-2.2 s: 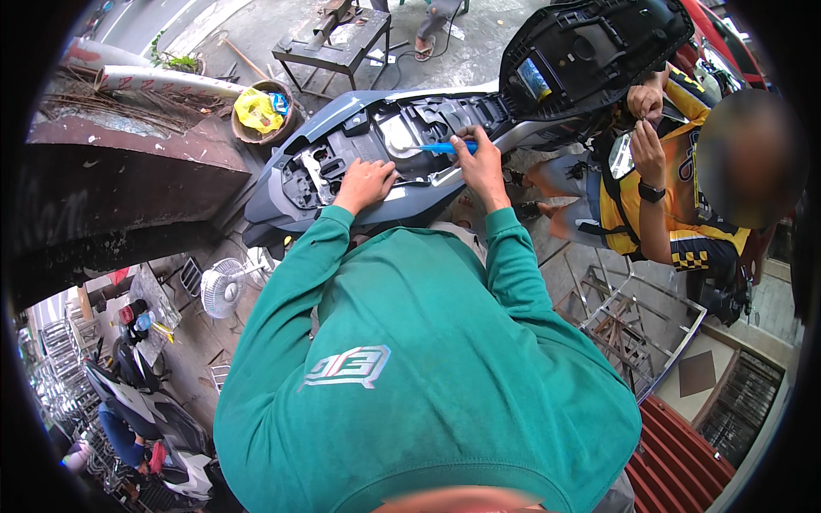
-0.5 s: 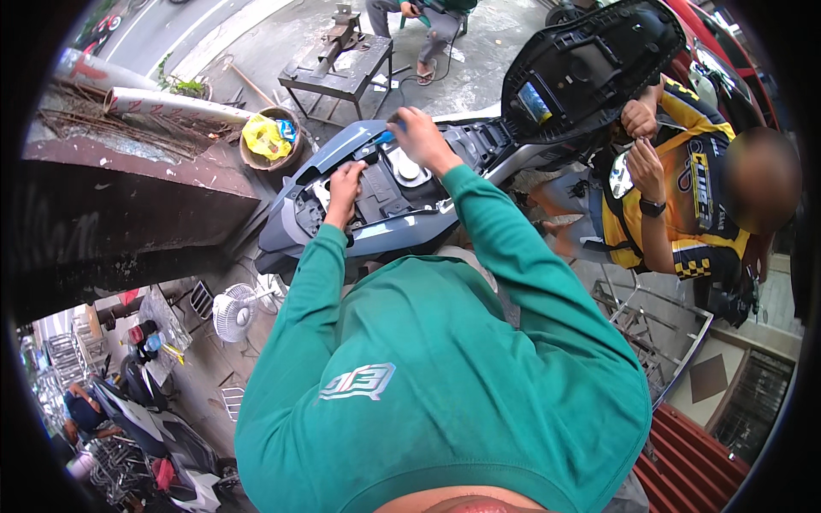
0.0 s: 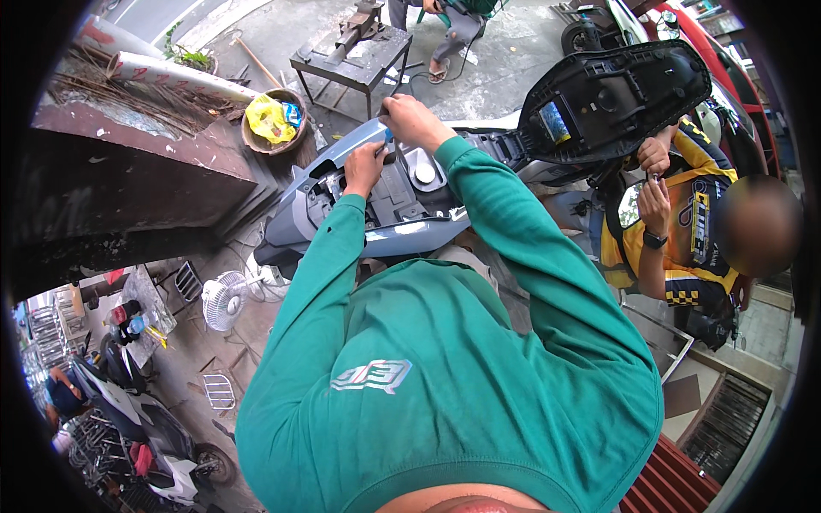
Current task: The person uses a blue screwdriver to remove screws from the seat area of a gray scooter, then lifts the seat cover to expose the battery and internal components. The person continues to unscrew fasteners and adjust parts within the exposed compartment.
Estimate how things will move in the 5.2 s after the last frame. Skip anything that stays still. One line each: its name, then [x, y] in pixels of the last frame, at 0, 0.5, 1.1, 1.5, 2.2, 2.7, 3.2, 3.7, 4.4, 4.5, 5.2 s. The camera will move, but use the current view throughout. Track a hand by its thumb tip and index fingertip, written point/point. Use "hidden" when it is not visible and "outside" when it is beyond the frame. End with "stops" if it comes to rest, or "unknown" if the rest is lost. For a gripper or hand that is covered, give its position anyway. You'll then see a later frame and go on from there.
right hand: [382, 119]/[389, 113] [379, 119]/[392, 114] [393, 119]/[399, 116] [408, 118]/[404, 116] [384, 129]/[374, 126] [377, 126]/[363, 122] [378, 119]/[371, 106] [376, 121]/[376, 114] [373, 125]/[358, 118] [368, 127]/[370, 122] [370, 122]/[361, 112]

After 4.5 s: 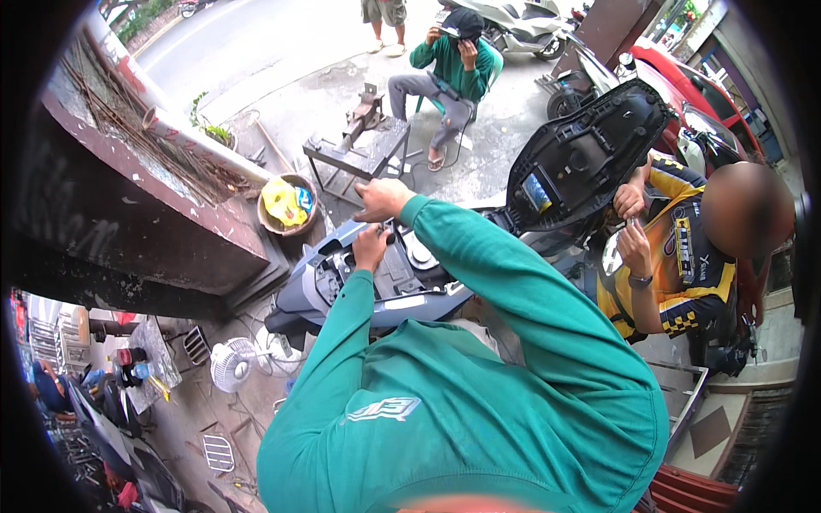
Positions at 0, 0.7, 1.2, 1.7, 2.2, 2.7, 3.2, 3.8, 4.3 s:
blue-handled screwdriver: [382, 222] [383, 219] hidden hidden hidden hidden [343, 198] [343, 193] hidden
left hand: [390, 229]/[380, 230] [390, 231]/[381, 229] [387, 229]/[378, 230] [378, 230]/[372, 227] [378, 231]/[371, 226] [379, 234]/[370, 229] [378, 238]/[369, 233] [371, 239]/[362, 226] [379, 234]/[374, 224]
right hand: [370, 210]/[371, 205] [371, 205]/[364, 197] [368, 206]/[355, 190] [357, 203]/[359, 190] [353, 197]/[354, 188] [346, 199]/[349, 184] [354, 201]/[352, 184] [346, 218]/[345, 208] [357, 206]/[356, 190]

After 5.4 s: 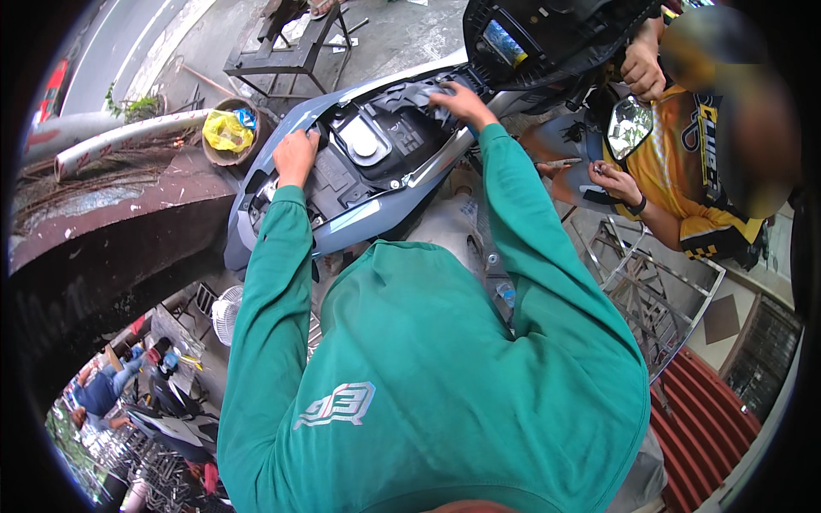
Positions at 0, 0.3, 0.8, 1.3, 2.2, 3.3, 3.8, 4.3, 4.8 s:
blue-handled screwdriver: hidden [483, 124] [501, 195] [497, 227] hidden [480, 197] [482, 193] stops
dark plastic cover with long arm: [423, 103] [451, 79] [491, 147] [486, 178] [437, 109] [429, 110] stops
right hand: [429, 100]/[444, 85] [467, 65]/[460, 76] [507, 134]/[476, 135] [501, 166]/[470, 166] [432, 126]/[460, 113] [459, 136]/[468, 136] [465, 134]/[472, 138] [460, 133]/[464, 140] [461, 132]/[465, 139]

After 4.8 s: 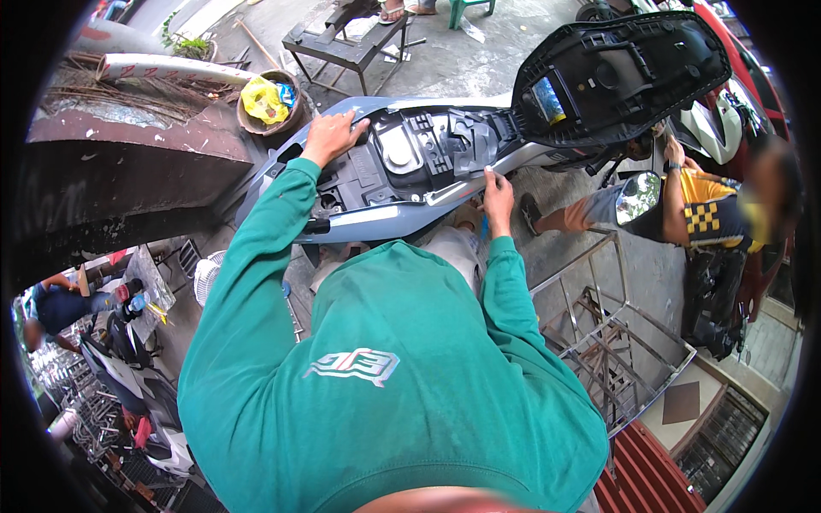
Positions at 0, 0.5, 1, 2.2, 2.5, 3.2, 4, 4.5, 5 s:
blue-handled screwdriver: [485, 226] [488, 223] hidden [520, 182] [509, 202] [504, 223] [513, 264] [492, 230] [478, 234]
gray plastic battery cover: [359, 176] [359, 176] [359, 176] [479, 139] [480, 150] [462, 184] [457, 136] [448, 131] [448, 131]
left hand: [362, 122]/[351, 119] [366, 126]/[350, 129] [293, 118]/[312, 125] [308, 201]/[308, 198] [359, 194]/[341, 193] [415, 191]/[409, 192] [439, 149]/[432, 170] [421, 102]/[425, 108] [384, 95]/[388, 94]
right hand: [488, 168]/[488, 176] [493, 167]/[491, 174] [429, 167]/[440, 163] [504, 130]/[503, 133] [504, 147]/[504, 151] [489, 172]/[489, 175] [503, 208]/[501, 215] [482, 186]/[482, 193] [468, 193]/[466, 193]

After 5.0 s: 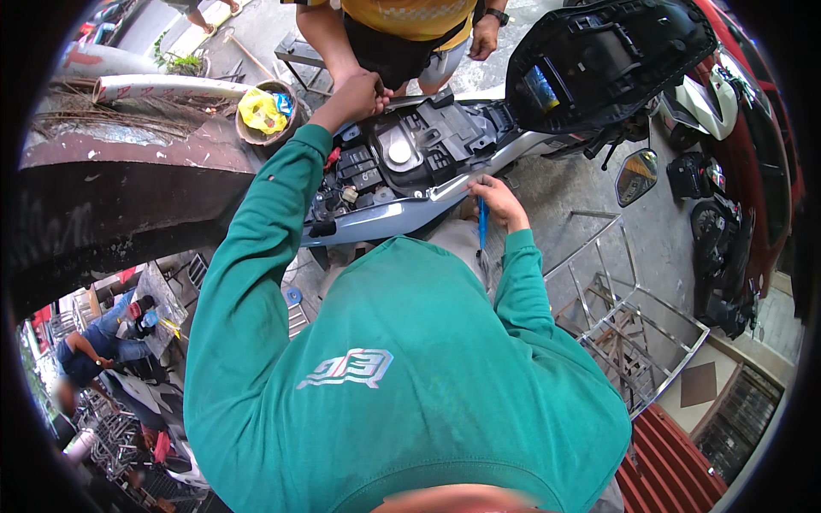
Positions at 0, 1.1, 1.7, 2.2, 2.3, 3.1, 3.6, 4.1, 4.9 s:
blue-handled screwdriver: [482, 226] [368, 164] [384, 171] [376, 173] [375, 173] [381, 168] [378, 170] [366, 175] [366, 175]
left hand: [379, 96]/[383, 95] [362, 196]/[346, 188] [361, 198]/[350, 185] [363, 198]/[356, 187] [365, 197]/[358, 187] [367, 195]/[359, 184] [368, 195]/[361, 185] [367, 194]/[361, 186] [365, 189]/[359, 180]
right hand: [469, 186]/[467, 186] [370, 127]/[374, 131] [387, 164]/[399, 156] [381, 164]/[392, 158] [380, 162]/[392, 155] [382, 149]/[405, 162] [379, 152]/[403, 153] [376, 174]/[388, 163] [373, 157]/[377, 152]

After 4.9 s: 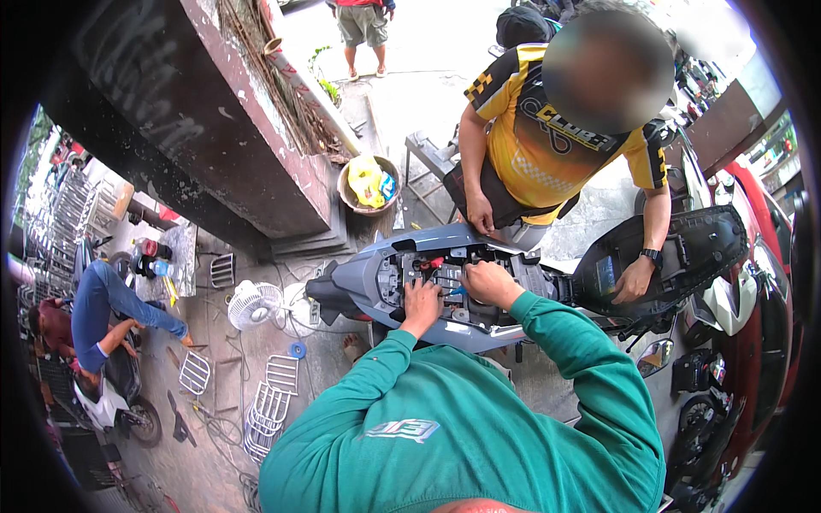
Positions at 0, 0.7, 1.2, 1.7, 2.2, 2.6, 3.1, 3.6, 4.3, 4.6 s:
blue-handled screwdriver: [454, 291] [453, 282] [451, 284] [454, 284] [458, 292] [457, 293] [463, 289] [463, 290] [470, 294] [469, 306]
right hand: [467, 280]/[471, 278] [455, 284]/[445, 265] [447, 291]/[446, 272] [460, 278]/[458, 267] [466, 286]/[470, 273] [467, 293]/[472, 274] [460, 292]/[461, 268] [465, 295]/[463, 278] [473, 299]/[475, 286] [478, 316]/[480, 302]

